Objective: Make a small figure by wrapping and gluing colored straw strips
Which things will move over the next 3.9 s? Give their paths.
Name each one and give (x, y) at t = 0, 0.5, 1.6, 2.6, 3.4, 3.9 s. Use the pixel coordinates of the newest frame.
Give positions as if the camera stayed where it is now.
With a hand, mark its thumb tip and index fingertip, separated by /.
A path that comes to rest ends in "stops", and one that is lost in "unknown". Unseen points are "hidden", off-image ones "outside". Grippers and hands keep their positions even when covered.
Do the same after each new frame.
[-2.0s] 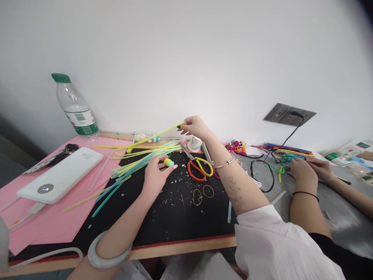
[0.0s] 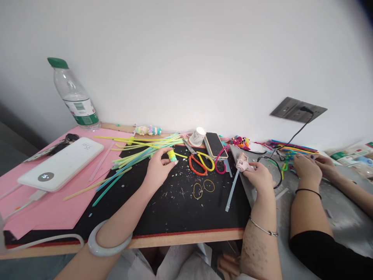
pink hot glue gun: (244, 164) (250, 157) (202, 165) (204, 163) (204, 164) (241, 154)
right hand: (244, 172)/(248, 166) (247, 166)/(253, 159) (200, 173)/(194, 164) (202, 171)/(197, 165) (203, 170)/(198, 164) (238, 162)/(237, 157)

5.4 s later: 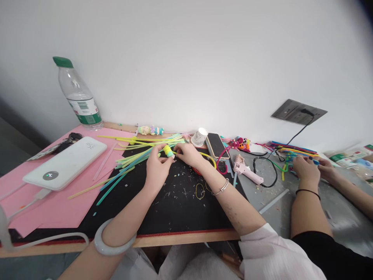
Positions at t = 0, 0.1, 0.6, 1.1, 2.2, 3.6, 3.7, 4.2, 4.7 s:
small yellow and mint figure: (168, 152) (168, 152) (179, 153) (176, 151) (174, 153) (181, 159) stops
long yellow fuzzy strip: (174, 152) (175, 152) (180, 171) (179, 171) (222, 191) hidden hidden hidden hidden
left hand: (174, 156)/(167, 146) (173, 155)/(167, 146) (184, 159)/(177, 147) (182, 157)/(175, 145) (180, 158)/(173, 147) (184, 165)/(184, 152) stops
right hand: (179, 154)/(176, 152) (180, 154)/(176, 154) (192, 181)/(190, 180) (187, 181)/(188, 167) (209, 147)/(203, 154) (190, 161)/(190, 167) stops

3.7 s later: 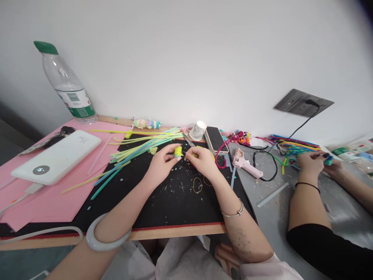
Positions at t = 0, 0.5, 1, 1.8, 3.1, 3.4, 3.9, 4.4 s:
long yellow fuzzy strip: hidden hidden hidden (216, 184) (211, 188) (211, 183) (205, 186) (201, 194)
right hand: (187, 154)/(188, 161) (188, 154)/(188, 160) (188, 154)/(188, 160) (189, 153)/(191, 159) (189, 156)/(189, 160) (191, 155)/(190, 155) (186, 157)/(185, 156) (184, 157)/(180, 154)

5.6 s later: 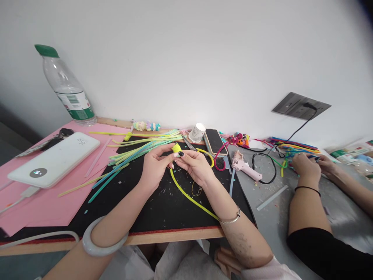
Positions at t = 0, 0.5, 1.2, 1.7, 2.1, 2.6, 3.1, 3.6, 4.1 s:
small yellow and mint figure: (177, 149) (180, 148) (179, 150) (179, 150) (182, 149) (181, 152) (181, 154) (181, 152) (174, 142)
long yellow fuzzy strip: (189, 198) (190, 200) (189, 203) (188, 203) (194, 206) (199, 204) (201, 206) (202, 201) (197, 189)
left hand: (178, 155)/(175, 145) (178, 154)/(178, 142) (176, 154)/(176, 144) (177, 154)/(177, 146) (185, 150)/(183, 143) (182, 154)/(182, 149) (183, 156)/(183, 150) (182, 153)/(181, 150) (172, 143)/(171, 141)

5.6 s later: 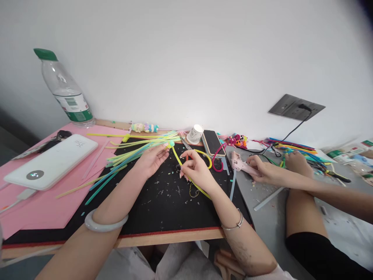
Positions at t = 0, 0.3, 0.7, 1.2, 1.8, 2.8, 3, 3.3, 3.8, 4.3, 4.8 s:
small yellow and mint figure: (170, 145) (173, 148) (175, 152) (178, 157) (181, 160) (180, 160) (181, 159) (180, 158) (180, 158) (180, 155) (178, 153)
long yellow fuzzy strip: (191, 180) (193, 183) (227, 174) (234, 156) (230, 149) (231, 150) (231, 151) (231, 151) (227, 145) (230, 172) (228, 181)
left hand: (167, 145)/(166, 145) (172, 147)/(170, 147) (178, 152)/(173, 150) (182, 158)/(179, 155) (183, 161)/(182, 157) (182, 162)/(181, 159) (182, 161)/(181, 158) (182, 160)/(181, 158) (182, 160)/(180, 158) (180, 155)/(179, 153) (178, 152)/(177, 150)
right hand: (182, 169)/(181, 159) (181, 166)/(178, 167) (188, 161)/(183, 156) (193, 155)/(191, 157) (195, 154)/(195, 156) (195, 154)/(195, 156) (195, 154)/(195, 156) (195, 154)/(195, 156) (193, 155)/(193, 155) (187, 163)/(185, 162) (185, 164)/(183, 164)

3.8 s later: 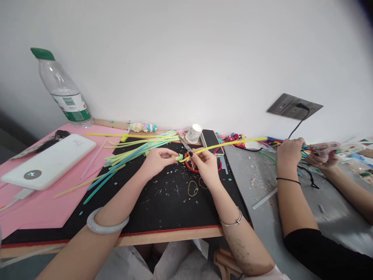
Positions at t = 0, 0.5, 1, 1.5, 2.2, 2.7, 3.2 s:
long yellow fuzzy strip: (225, 144) (227, 170) (226, 179) (230, 177) (233, 172) (236, 168) (236, 161)
left hand: (180, 159)/(178, 157) (178, 154)/(177, 152) (176, 151)/(175, 149) (179, 154)/(177, 149) (184, 159)/(182, 153) (181, 160)/(181, 163) (180, 160)/(179, 164)
right hand: (191, 154)/(192, 154) (185, 162)/(184, 161) (183, 163)/(181, 163) (186, 161)/(184, 158) (187, 158)/(186, 156) (186, 160)/(185, 160) (185, 160)/(185, 159)

